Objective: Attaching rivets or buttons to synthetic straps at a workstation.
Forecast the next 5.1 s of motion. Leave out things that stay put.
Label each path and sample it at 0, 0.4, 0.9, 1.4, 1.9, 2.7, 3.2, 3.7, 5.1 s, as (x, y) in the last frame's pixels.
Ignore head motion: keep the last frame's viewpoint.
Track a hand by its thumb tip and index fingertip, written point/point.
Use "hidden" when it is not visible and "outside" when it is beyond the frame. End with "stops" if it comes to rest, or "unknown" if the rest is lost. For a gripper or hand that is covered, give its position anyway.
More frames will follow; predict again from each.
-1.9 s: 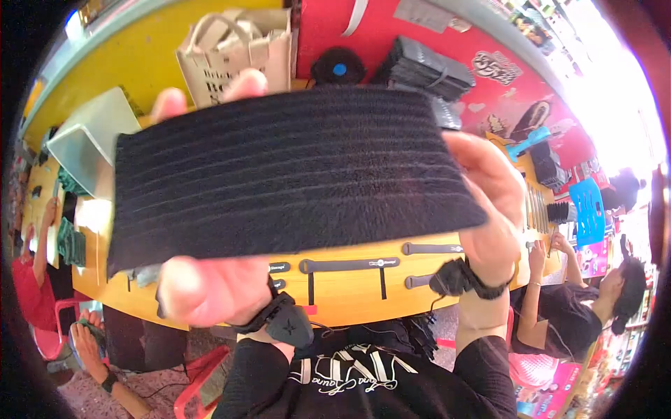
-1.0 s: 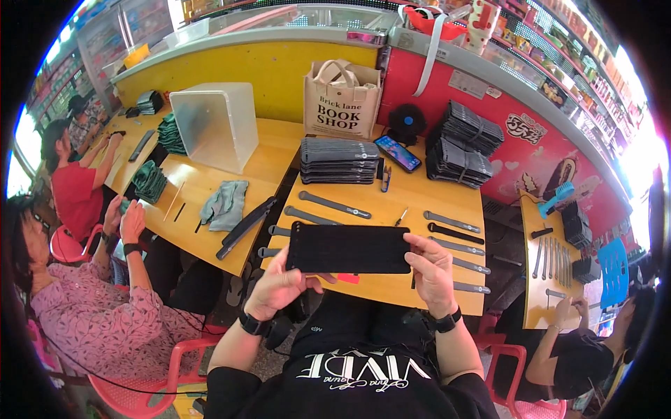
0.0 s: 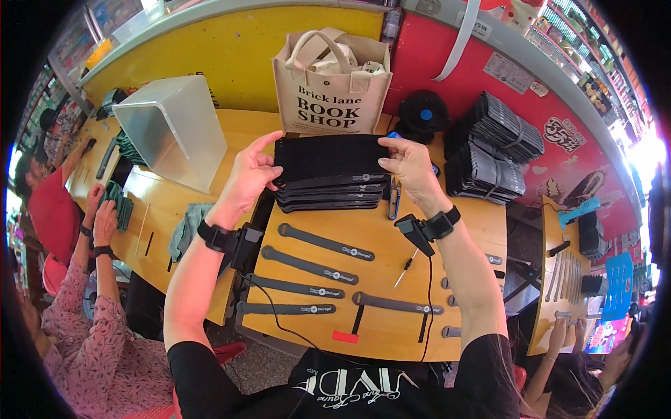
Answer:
gray logo strap: (452, 332) (452, 332) (452, 332) (452, 332) (452, 332) (452, 332) (452, 332) (452, 332) (476, 333)
left hand: (281, 170)/(282, 133) (283, 170)/(286, 134) (281, 175)/(285, 138) (280, 176)/(282, 140) (279, 175)/(278, 141) (314, 192)/(316, 150) (314, 193)/(313, 150) (313, 188)/(309, 129) (368, 363)/(368, 348)
right hand: (378, 162)/(377, 141) (379, 167)/(377, 145) (376, 170)/(376, 148) (373, 173)/(375, 150) (374, 171)/(374, 151) (345, 179)/(353, 147) (337, 194)/(349, 148) (387, 187)/(406, 141) (447, 336)/(454, 324)

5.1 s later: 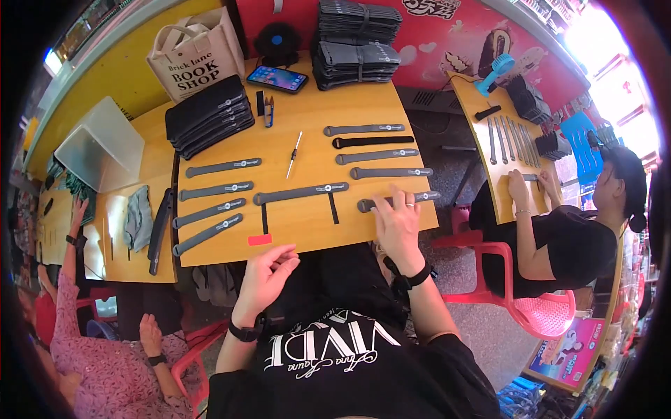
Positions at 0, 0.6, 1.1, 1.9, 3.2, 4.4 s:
gray logo strap: (398, 200) (375, 235) (309, 218) (304, 204) stops
left hand: (294, 262)/(291, 248) (336, 240)/(338, 235) (267, 226)/(270, 228) (258, 215)/(251, 207) stops
right hand: (373, 216)/(373, 200) (357, 239)/(354, 233) (356, 216)/(354, 214) (353, 203)/(356, 197) (354, 201)/(356, 197) (358, 202)/(361, 197)

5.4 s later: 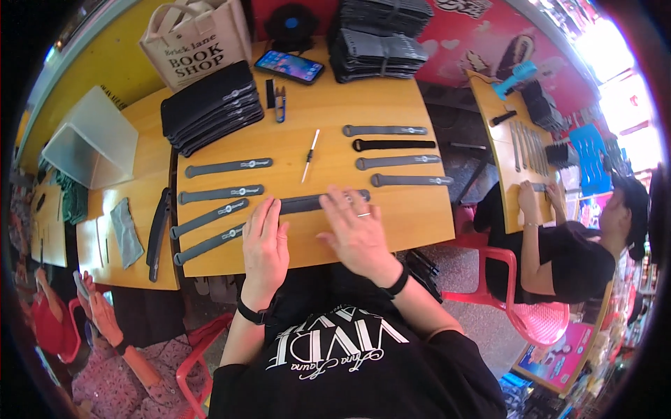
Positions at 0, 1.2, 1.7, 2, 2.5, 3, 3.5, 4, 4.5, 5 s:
gray logo strap: (412, 180) (407, 245) (324, 234) (316, 213) stops
left hand: (281, 224)/(275, 205) (347, 257)/(337, 222) (278, 241)/(282, 239) (270, 225)/(271, 219) (268, 223)/(263, 213) (269, 223)/(262, 215) (270, 223)/(263, 215) (276, 221)/(266, 212) (274, 219)/(266, 213) (268, 216)/(263, 209)
right hand: (331, 229)/(336, 200) (454, 246)/(461, 242) (376, 227)/(374, 223) (370, 212)/(371, 205) (371, 209)/(375, 205) (371, 209)/(375, 206) (371, 210)/(375, 207) (374, 209)/(378, 207) stops

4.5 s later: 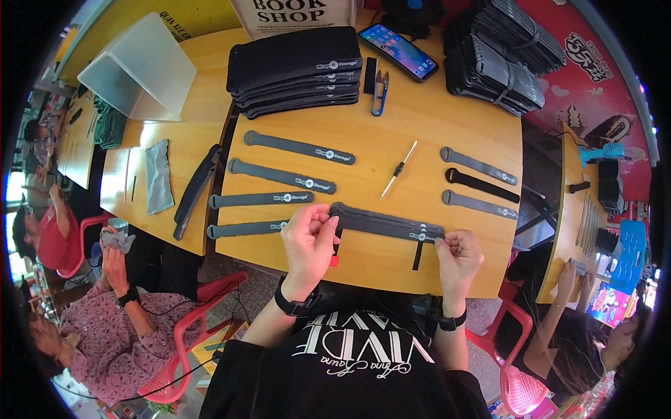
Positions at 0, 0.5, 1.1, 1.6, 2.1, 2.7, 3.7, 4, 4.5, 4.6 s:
gray logo strap: (480, 204) (480, 204) (480, 204) (480, 203) (464, 250) (389, 258) (386, 234) stops
left hand: (334, 220)/(328, 210) (329, 214)/(327, 205) (361, 251)/(349, 216) (357, 260)/(353, 234) (395, 294)/(400, 276) (335, 247)/(336, 253) (326, 223)/(323, 233) (325, 224)/(319, 232) (332, 226)/(325, 233) (332, 226)/(326, 233)
right hand: (440, 239)/(447, 240) (442, 236)/(446, 242) (398, 262)/(424, 231) (466, 207)/(467, 193) (465, 256)/(466, 250) (437, 269)/(435, 263) (434, 242)/(444, 236) (433, 241)/(443, 237) (440, 242)/(449, 238) (440, 243)/(449, 239)

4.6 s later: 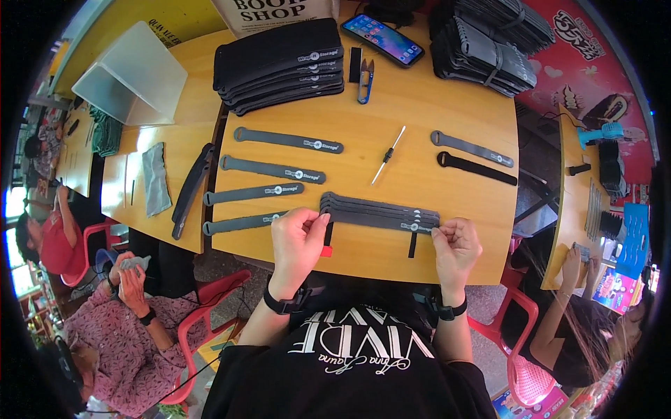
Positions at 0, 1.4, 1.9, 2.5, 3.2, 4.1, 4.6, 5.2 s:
gray strap with black back: (477, 169) (477, 169) (477, 169) (453, 195) (389, 277) (379, 264) (378, 227) (377, 227)
left hand: (325, 217)/(319, 223) (322, 211)/(316, 216) (344, 238)/(333, 208) (342, 257)/(336, 234) (374, 269)/(382, 266) (341, 256)/(340, 246) (322, 223)/(320, 207) (319, 221)/(315, 205)
right hand: (436, 229)/(445, 225) (436, 224)/(444, 226) (405, 260)/(433, 226) (463, 209)/(462, 202) (403, 287)/(407, 279) (423, 270)/(420, 265) (429, 234)/(432, 230) (432, 234)/(439, 228)

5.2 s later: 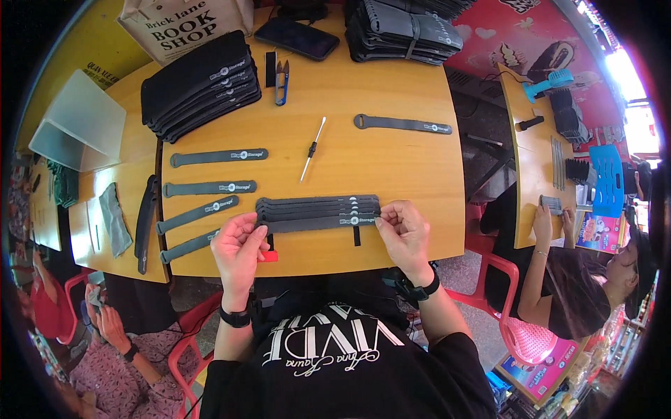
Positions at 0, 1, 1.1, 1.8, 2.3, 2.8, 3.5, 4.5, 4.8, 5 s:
gray logo strap: (403, 124) (403, 124) (403, 124) (403, 124) (403, 124) (403, 124) (403, 124) (332, 268) (328, 258) (326, 250)
left hand: (262, 229)/(256, 214) (264, 228)/(256, 215) (264, 228)/(256, 215) (269, 226)/(261, 216) (271, 225)/(259, 216) (268, 222)/(254, 215) (270, 233)/(265, 218) (315, 270)/(319, 264) (279, 257)/(279, 257) (274, 251)/(274, 251)
right hand: (379, 218)/(384, 210) (381, 217)/(386, 215) (381, 217)/(386, 215) (385, 216)/(389, 216) (385, 215)/(388, 216) (382, 212)/(388, 210) (393, 223)/(402, 193) (348, 269)/(351, 266) (382, 256)/(377, 249) (379, 253)/(376, 246)

